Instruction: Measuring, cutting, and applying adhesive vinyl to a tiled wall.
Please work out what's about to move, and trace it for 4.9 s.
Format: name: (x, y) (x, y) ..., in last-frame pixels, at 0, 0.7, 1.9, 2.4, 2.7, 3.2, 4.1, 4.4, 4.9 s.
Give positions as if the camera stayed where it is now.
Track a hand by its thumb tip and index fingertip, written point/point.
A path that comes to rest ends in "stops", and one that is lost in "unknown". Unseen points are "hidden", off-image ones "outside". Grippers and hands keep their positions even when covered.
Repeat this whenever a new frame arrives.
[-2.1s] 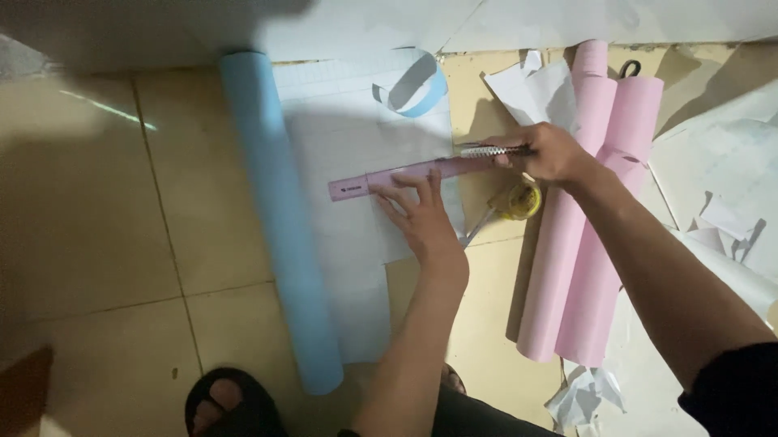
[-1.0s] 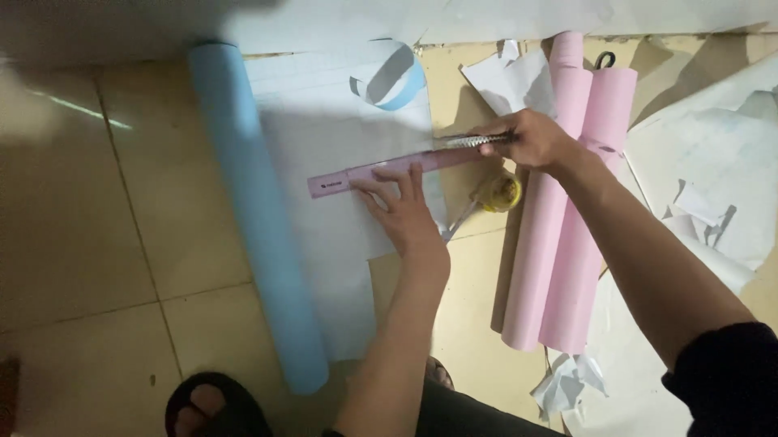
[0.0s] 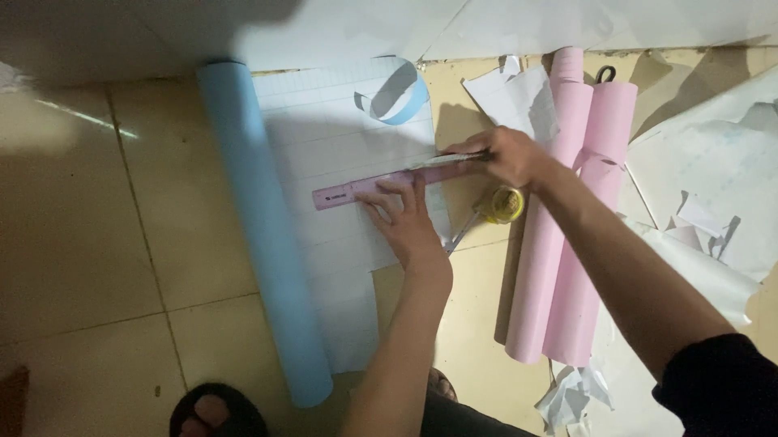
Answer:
pink plastic ruler: (396, 182) (404, 178) (402, 174) (396, 172) (388, 172) (395, 170) (398, 174) (392, 194) (419, 214)
utility knife with patterned grip: (455, 159) (480, 146) (421, 157) (428, 154) (399, 158) (423, 152) (508, 139) (472, 142) (467, 118)
left hand: (418, 234)/(412, 173) (440, 231)/(420, 170) (438, 225)/(425, 179) (436, 233)/(421, 173) (435, 225)/(421, 168) (423, 232)/(422, 167) (433, 227)/(419, 170) (412, 242)/(391, 197) (417, 219)/(393, 188)
right hand: (452, 165)/(446, 150) (479, 163)/(471, 143) (427, 163)/(420, 149) (430, 165)/(421, 150) (410, 170)/(398, 152) (431, 166)/(424, 148) (510, 153)/(505, 135) (457, 171)/(471, 167) (444, 163)/(460, 155)

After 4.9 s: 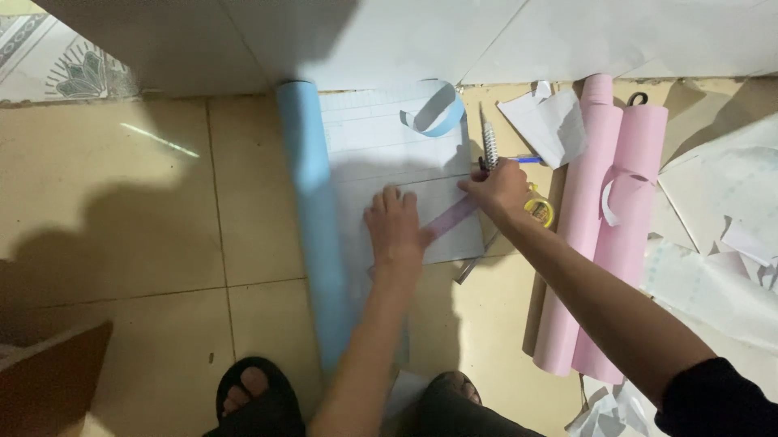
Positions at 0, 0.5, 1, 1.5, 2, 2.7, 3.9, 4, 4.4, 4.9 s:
pink plastic ruler: (435, 227) (435, 227) (435, 227) (435, 227) (435, 227) (435, 227) (394, 247) (395, 249) (404, 255) (389, 257)
utility knife with patterned grip: (489, 146) (495, 145) (498, 149) (499, 147) (495, 150) (482, 159) (449, 210) (449, 209) (446, 208) (459, 201)
left hand: (432, 234)/(413, 203) (461, 156)/(469, 161) (467, 162)/(461, 161) (471, 151)/(475, 151) (404, 173)/(411, 161) (400, 174)/(404, 165) (395, 277)/(387, 270) (396, 283)/(390, 288) (386, 295)/(373, 281) (384, 298)/(389, 294)
right hand: (464, 185)/(480, 179) (467, 182)/(480, 182) (465, 177)/(482, 180) (467, 178)/(484, 179) (461, 187)/(479, 181) (460, 190)/(472, 185) (442, 237)/(457, 234) (441, 239)/(455, 230) (441, 236)/(453, 232) (443, 224)/(452, 225)

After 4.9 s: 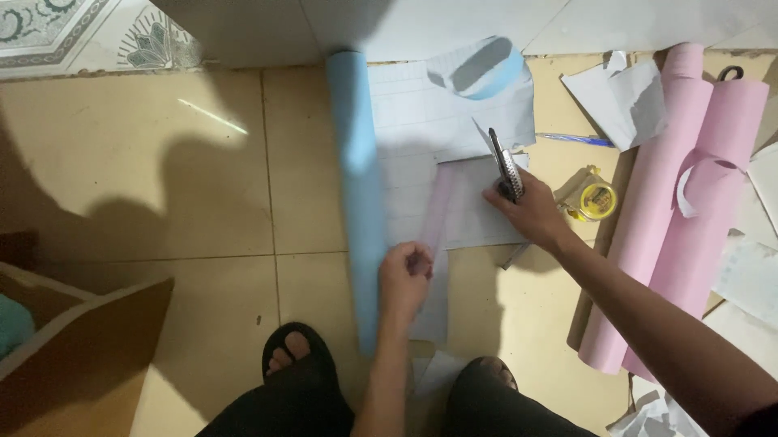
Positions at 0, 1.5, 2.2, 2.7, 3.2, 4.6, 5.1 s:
pink plastic ruler: (433, 225) (430, 193) stops
left hand: (423, 267)/(429, 262) (432, 222)/(432, 190) stops

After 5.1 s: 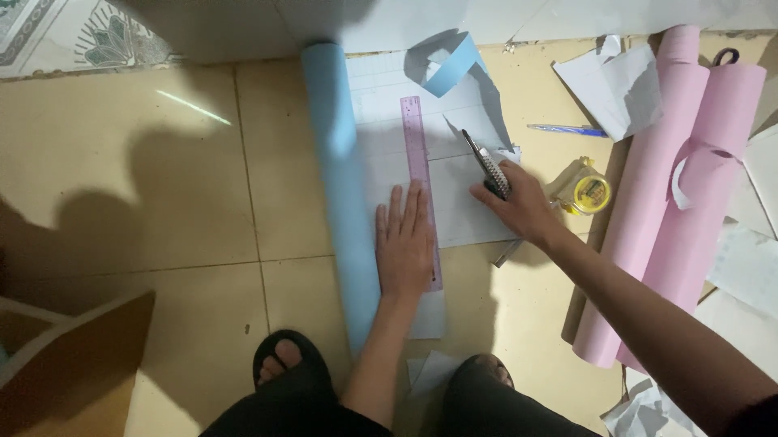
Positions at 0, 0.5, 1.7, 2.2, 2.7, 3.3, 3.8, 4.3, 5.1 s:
pink plastic ruler: (423, 194) (420, 200) (423, 202) (417, 214) (412, 206) (413, 200) (421, 195) stops
utility knife with patterned grip: (487, 168) (483, 172) (411, 257) hidden hidden (447, 192) stops
left hand: (431, 225)/(426, 189) (428, 224)/(425, 188) (419, 202)/(416, 181) (407, 236)/(411, 181) (413, 236)/(403, 163) (414, 243)/(405, 146) (423, 233)/(413, 143) (421, 231)/(411, 141) (420, 226)/(414, 141)
right hand: (471, 188)/(494, 192) (468, 195)/(489, 199) (397, 319)/(413, 287) unknown

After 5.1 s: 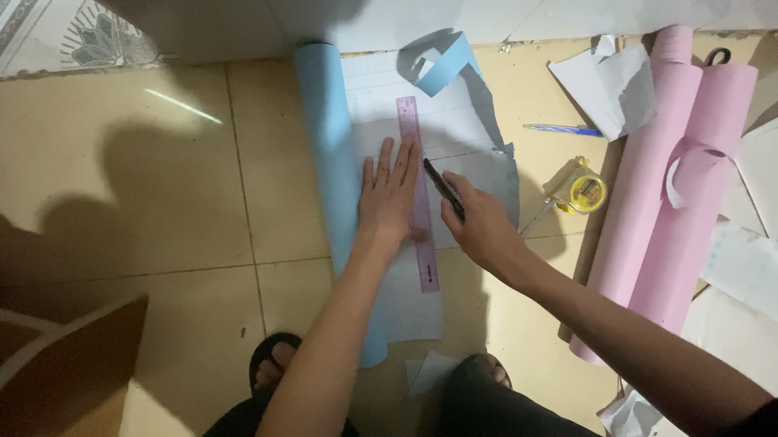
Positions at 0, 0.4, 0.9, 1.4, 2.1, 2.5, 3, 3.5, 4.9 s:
left hand: (415, 226)/(413, 144) (427, 235)/(414, 148) (421, 234)/(413, 147) (401, 208)/(419, 135) (406, 208)/(418, 141) (404, 214)/(418, 143) (420, 232)/(423, 149) (418, 227)/(421, 147) (402, 199)/(421, 134)
right hand: (445, 200)/(444, 178) (448, 200)/(444, 180) (447, 199)/(446, 179) (443, 205)/(443, 177) (441, 205)/(450, 171) (434, 205)/(444, 177) (436, 205)/(443, 180) (439, 210)/(445, 188) (440, 217)/(450, 191)

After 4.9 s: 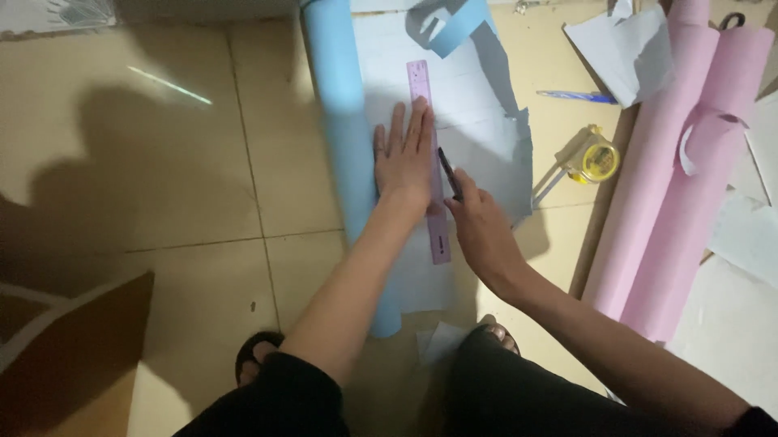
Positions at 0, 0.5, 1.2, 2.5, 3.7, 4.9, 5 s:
pink plastic ruler: (432, 163) (431, 163) (424, 152) (418, 134) stops
utility knife with patterned grip: (451, 177) (447, 160) (441, 157) (443, 204) (447, 215) (439, 141) (441, 164)
left hand: (409, 181)/(427, 111) (406, 174)/(431, 112) (415, 154)/(416, 100) (418, 157)/(406, 76) (421, 171)/(415, 72) (419, 133)/(419, 76) (421, 137)/(418, 77)
right hand: (447, 197)/(458, 170) (445, 186)/(455, 156) (441, 191)/(447, 156) (444, 241)/(454, 205) (442, 243)/(456, 215) (433, 179)/(450, 141) (434, 199)/(446, 165)

